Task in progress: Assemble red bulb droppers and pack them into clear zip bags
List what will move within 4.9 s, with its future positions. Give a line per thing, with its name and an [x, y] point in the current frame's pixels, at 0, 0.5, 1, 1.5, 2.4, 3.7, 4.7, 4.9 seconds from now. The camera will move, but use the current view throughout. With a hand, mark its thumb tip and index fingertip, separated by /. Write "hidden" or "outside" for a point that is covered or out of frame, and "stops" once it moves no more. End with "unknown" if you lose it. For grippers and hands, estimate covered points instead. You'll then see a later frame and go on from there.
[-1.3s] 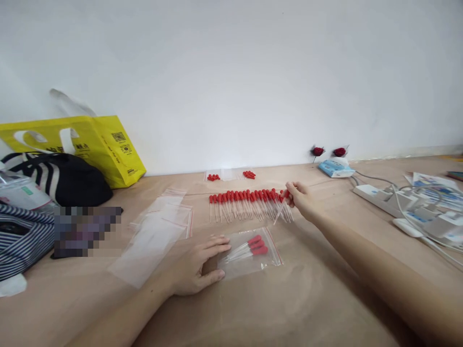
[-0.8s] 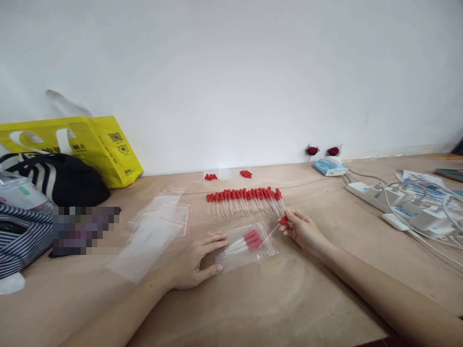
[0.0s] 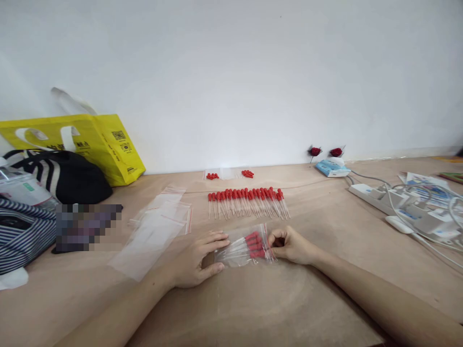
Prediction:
red bulb dropper: hidden hidden [283, 203] [286, 217] [258, 230] stops
red bulb dropper: hidden hidden hidden [294, 200] [323, 215] [302, 210] hidden hidden
right hand: [265, 255]/[270, 254] [278, 209]/[280, 211] [275, 188]/[277, 192] [295, 193]/[294, 202] [269, 222]/[266, 217] [299, 205]/[302, 196] [268, 225]/[266, 224] [265, 224]/[264, 222]

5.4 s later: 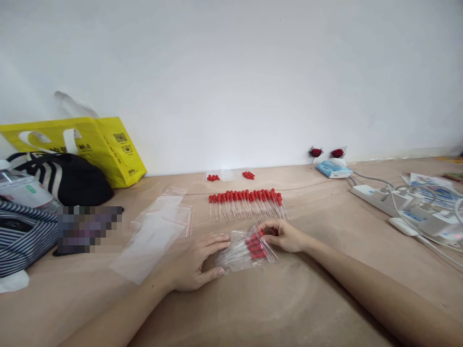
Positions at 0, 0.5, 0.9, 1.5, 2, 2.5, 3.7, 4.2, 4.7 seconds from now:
clear zip bag: [245, 251] [247, 250] [246, 248] [246, 250] [244, 253] [241, 250] [196, 211] stops
clear zip bag: hidden hidden hidden hidden hidden hidden [147, 241] [135, 261] [210, 262]
left hand: [223, 273]/[233, 246] [222, 273]/[233, 245] [221, 273]/[233, 245] [220, 272]/[235, 245] [222, 281]/[233, 251] [223, 258]/[228, 233] [162, 215]/[151, 214] [133, 253]/[129, 254] [213, 245]/[216, 243]
right hand: [260, 240]/[255, 237] [257, 233]/[259, 241] [258, 231]/[264, 240] [258, 240]/[259, 232] [258, 233]/[262, 232] [255, 237]/[263, 236] [250, 248]/[253, 247] [252, 244]/[255, 246] [281, 200]/[283, 200]

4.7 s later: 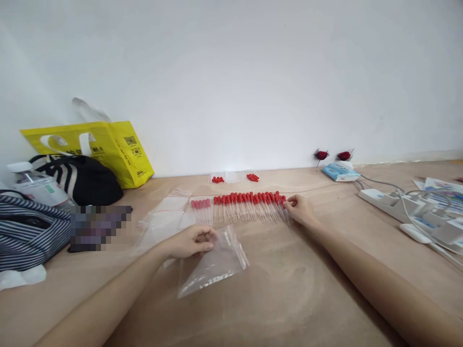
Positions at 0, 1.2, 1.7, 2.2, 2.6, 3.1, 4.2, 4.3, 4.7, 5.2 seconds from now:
clear zip bag: [215, 262] [235, 257] [238, 256] [238, 256] [237, 255] [241, 252] [242, 247] stops
red bulb dropper: [287, 212] [277, 219] [269, 231] [267, 231] [250, 248] [239, 254] [241, 247] stops
red bulb dropper: hidden hidden hidden hidden hidden hidden [293, 208] [297, 210] [279, 221] [257, 233]
left hand: [218, 246]/[220, 244] [232, 270]/[241, 243] [238, 273]/[241, 242] [237, 272]/[243, 241] [237, 271]/[240, 244] [236, 265]/[238, 244] [229, 266]/[239, 244] [229, 266]/[238, 241] [230, 267]/[236, 242] [229, 267]/[235, 236]
right hand: [286, 202]/[288, 202] [280, 202]/[279, 199] [282, 215]/[281, 215] [277, 217]/[278, 216] [259, 247]/[264, 244] [253, 247]/[252, 250] [291, 194]/[293, 197] [297, 193]/[298, 196] [290, 208]/[290, 208] [270, 224]/[269, 222]

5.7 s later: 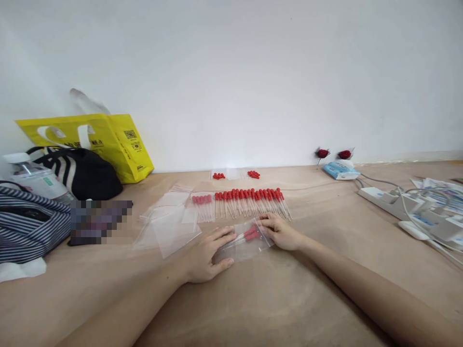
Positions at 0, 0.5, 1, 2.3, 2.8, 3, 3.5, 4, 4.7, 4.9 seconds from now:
red bulb dropper: hidden [284, 202] [288, 200] [266, 223] [246, 237] [242, 238] hidden hidden hidden hidden
red bulb dropper: hidden hidden hidden hidden hidden hidden [288, 206] [298, 205] [271, 220] [261, 227]
right hand: [259, 228]/[252, 230] [277, 188]/[277, 191] [283, 180]/[285, 187] [278, 211]/[280, 213] [257, 230]/[258, 231] [253, 231]/[256, 242] [284, 195]/[285, 198] [297, 191]/[296, 192] [282, 209]/[286, 210] [270, 218]/[274, 218]

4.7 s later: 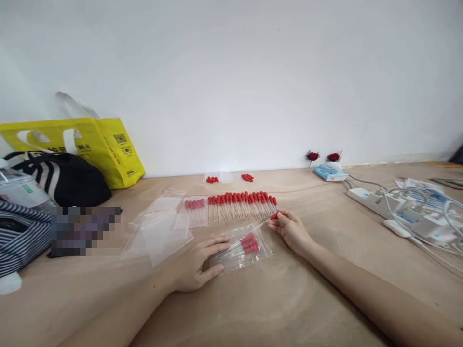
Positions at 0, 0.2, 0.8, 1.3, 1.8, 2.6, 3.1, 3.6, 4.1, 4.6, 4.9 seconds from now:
clear zip bag: [240, 249] [241, 248] [241, 248] [241, 248] [241, 248] [241, 248] [239, 248] [241, 250] [232, 266] [190, 217] [193, 213]
red bulb dropper: [265, 224] [254, 231] hidden hidden hidden hidden hidden hidden hidden hidden hidden
red bulb dropper: hidden hidden hidden [276, 209] [278, 220] [256, 237] [242, 245] hidden hidden hidden hidden
left hand: [220, 268]/[233, 249] [220, 267]/[231, 239] [220, 269]/[232, 242] stops
right hand: [275, 212]/[279, 213] [263, 222]/[267, 221] [256, 221]/[258, 228] [271, 199]/[275, 203] [286, 202]/[285, 206] [266, 230]/[265, 230] [256, 238]/[260, 243] [262, 232]/[263, 240] [252, 242]/[254, 246] [256, 239]/[256, 229] [257, 239]/[255, 227]

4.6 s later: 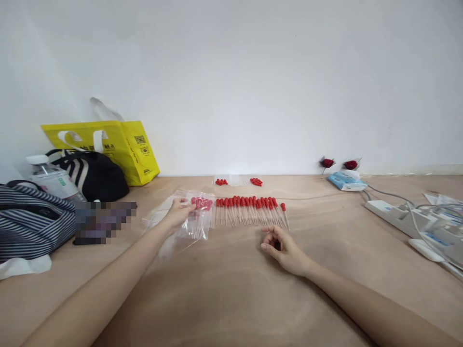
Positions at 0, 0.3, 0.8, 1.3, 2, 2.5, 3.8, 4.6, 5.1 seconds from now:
clear zip bag: hidden [177, 233] [178, 270] [237, 268] [238, 255] [238, 255] [241, 251] [241, 253] [244, 255]
red bulb dropper: [285, 215] [285, 215] [285, 215] [285, 215] [288, 215] [276, 228] [239, 254] stops
red bulb dropper: hidden hidden hidden hidden hidden hidden hidden [289, 217] [279, 227]
left hand: [199, 205]/[191, 200] [190, 204]/[182, 193] [166, 318]/[188, 285] [224, 257]/[241, 254] [230, 273]/[238, 250] [232, 273]/[239, 250] [230, 260]/[236, 244] [226, 270]/[238, 254] [228, 272]/[239, 249]
right hand: [262, 244]/[262, 234] [263, 244]/[262, 233] [263, 247]/[260, 235] [263, 250]/[258, 252] [283, 206]/[283, 205] [284, 215]/[287, 213] [271, 223]/[270, 225] [287, 211]/[297, 195] [278, 221]/[287, 215]

